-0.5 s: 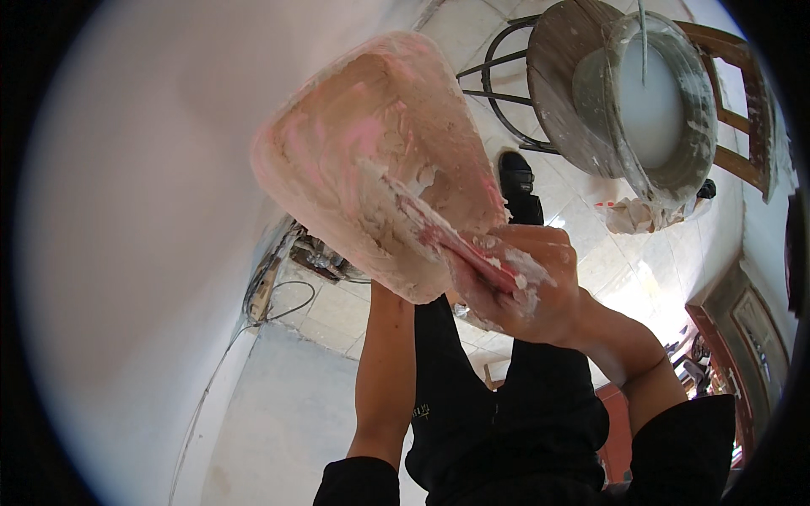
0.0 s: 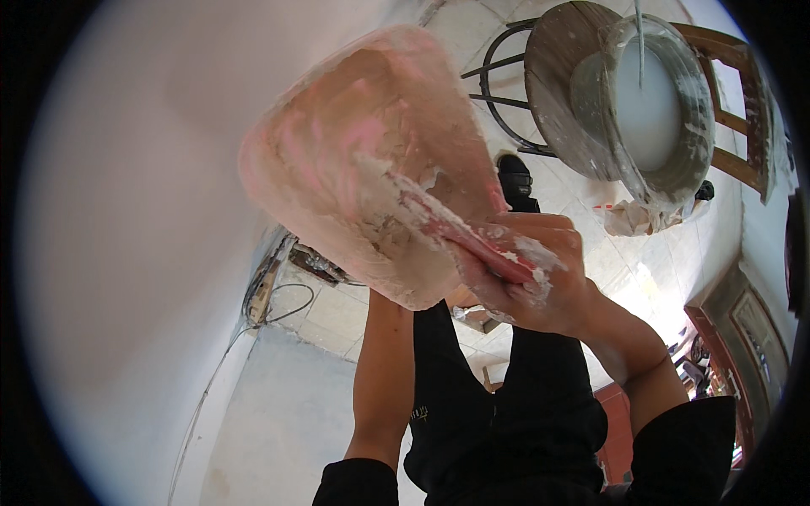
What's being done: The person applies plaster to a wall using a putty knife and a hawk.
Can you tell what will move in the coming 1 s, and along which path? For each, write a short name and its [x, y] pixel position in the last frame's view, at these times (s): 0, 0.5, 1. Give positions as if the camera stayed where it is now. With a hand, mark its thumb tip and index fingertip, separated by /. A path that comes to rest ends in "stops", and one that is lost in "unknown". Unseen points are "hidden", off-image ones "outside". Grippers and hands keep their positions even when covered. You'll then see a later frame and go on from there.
red putty knife: [445, 228] [455, 236] [461, 237]
right hand: [465, 258]/[467, 232] [457, 281]/[457, 259] [458, 288]/[470, 260]

